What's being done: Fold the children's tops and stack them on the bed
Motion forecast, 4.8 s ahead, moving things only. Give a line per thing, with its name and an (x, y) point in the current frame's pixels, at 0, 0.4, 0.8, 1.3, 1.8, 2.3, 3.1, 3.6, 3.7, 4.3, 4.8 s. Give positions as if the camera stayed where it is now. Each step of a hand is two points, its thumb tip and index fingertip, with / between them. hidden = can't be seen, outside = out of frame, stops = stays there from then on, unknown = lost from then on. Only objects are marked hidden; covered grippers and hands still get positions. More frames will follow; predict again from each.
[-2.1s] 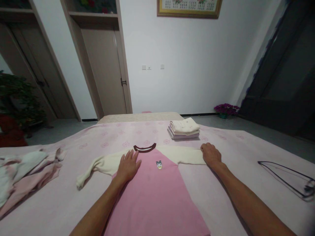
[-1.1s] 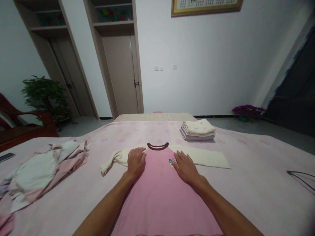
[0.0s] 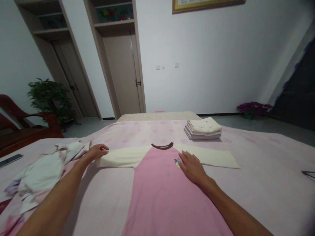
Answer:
pink child's top with cream sleeves: (163, 184) (164, 184) (164, 184) (164, 184) (164, 183) (169, 181) (169, 181) (169, 181) (169, 181) (169, 181) (167, 183)
left hand: (108, 151)/(107, 150) (124, 164)/(125, 163) (123, 164)/(124, 165) (110, 157)/(110, 156) (115, 152)/(116, 150) (158, 152)/(154, 145) stops
right hand: (180, 162)/(179, 155) (180, 162)/(179, 155) (180, 162)/(179, 155) (181, 162)/(179, 155) (180, 162)/(179, 155) (181, 162)/(181, 154) (196, 149)/(196, 144) (227, 151)/(229, 152) (227, 149)/(228, 149) (227, 150)/(227, 147) (203, 155)/(204, 148)

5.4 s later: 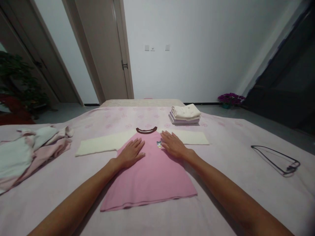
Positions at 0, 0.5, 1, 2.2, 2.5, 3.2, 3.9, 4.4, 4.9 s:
left hand: (144, 154)/(144, 142) (134, 211)/(148, 185) (113, 212)/(122, 212) (143, 143)/(142, 139) (143, 140)/(141, 135) (145, 136)/(146, 131) (143, 135)/(139, 128) (139, 136)/(137, 129) (122, 138)/(121, 131)
right hand: (162, 145)/(160, 137) (159, 182)/(150, 166) (180, 204)/(172, 203) (150, 148)/(148, 142) (152, 139)/(151, 133) (149, 135)/(147, 131) (151, 134)/(155, 128) (155, 133)/(160, 128) (155, 133)/(160, 128)

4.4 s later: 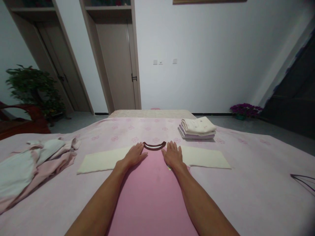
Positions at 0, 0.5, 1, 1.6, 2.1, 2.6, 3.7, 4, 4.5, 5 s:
left hand: (146, 152)/(143, 144) (128, 153)/(127, 146) (99, 156)/(96, 150) (151, 152)/(147, 145) (151, 152)/(148, 144) (151, 152)/(148, 144) (147, 153)/(142, 145) (142, 156)/(138, 149) (105, 161)/(101, 154) (88, 164)/(88, 160)
right hand: (163, 149)/(169, 143) (163, 149)/(169, 143) (163, 149)/(169, 143) (163, 149)/(169, 143) (173, 149)/(172, 144) (196, 152)/(196, 145) (162, 163)/(164, 152) stops

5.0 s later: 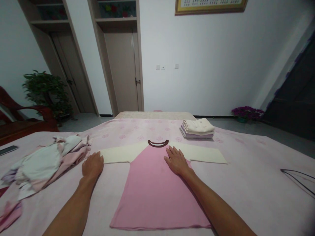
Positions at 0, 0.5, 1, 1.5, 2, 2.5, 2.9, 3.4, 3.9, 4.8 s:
pink child's top with cream sleeves: (157, 176) (157, 176) (157, 177) (158, 177) (159, 176) (165, 177) stops
left hand: (102, 156)/(101, 154) (101, 156)/(95, 157) (126, 150)/(125, 147) (140, 169)/(141, 160) (123, 201)/(118, 201) (138, 195)/(137, 197) (153, 202)/(157, 199) (147, 156)/(147, 155) (146, 149)/(148, 144) (147, 148)/(147, 145)
right hand: (166, 157)/(167, 149) (166, 157)/(167, 149) (167, 157)/(167, 151) (151, 156)/(154, 154) (155, 143)/(154, 144) (167, 132)/(165, 131) (172, 129)/(168, 128) (154, 167)/(149, 166) (145, 186)/(147, 183) (149, 187)/(149, 188)

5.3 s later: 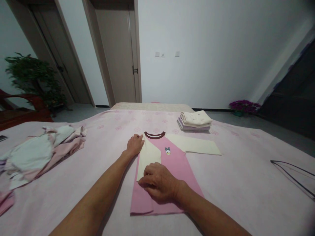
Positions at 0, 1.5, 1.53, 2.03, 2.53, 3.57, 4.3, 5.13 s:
left hand: (143, 141)/(143, 136) (148, 146)/(147, 137) (148, 146)/(147, 137) (154, 152)/(154, 145) (161, 181)/(166, 163) (163, 179)/(167, 169) (160, 150)/(162, 150) (144, 142)/(145, 139)
right hand: (146, 188)/(144, 188) (154, 164)/(156, 151) (154, 164)/(156, 151) (156, 164)/(158, 151) (164, 158)/(162, 150) (210, 145)/(210, 146) (186, 159)/(186, 153) (176, 174)/(172, 168)

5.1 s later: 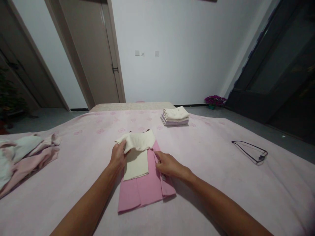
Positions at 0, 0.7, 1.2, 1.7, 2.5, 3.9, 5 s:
left hand: (128, 140)/(128, 138) (131, 138)/(131, 138) (145, 154)/(151, 151) (157, 170)/(157, 172) (153, 175)/(154, 175) (139, 161)/(141, 161) (137, 169)/(138, 172)
right hand: (160, 165)/(156, 161) (157, 153)/(154, 149) (149, 130)/(150, 136) (152, 136)/(152, 138) (153, 135)/(152, 130) (148, 151)/(145, 146) (142, 147)/(141, 147)

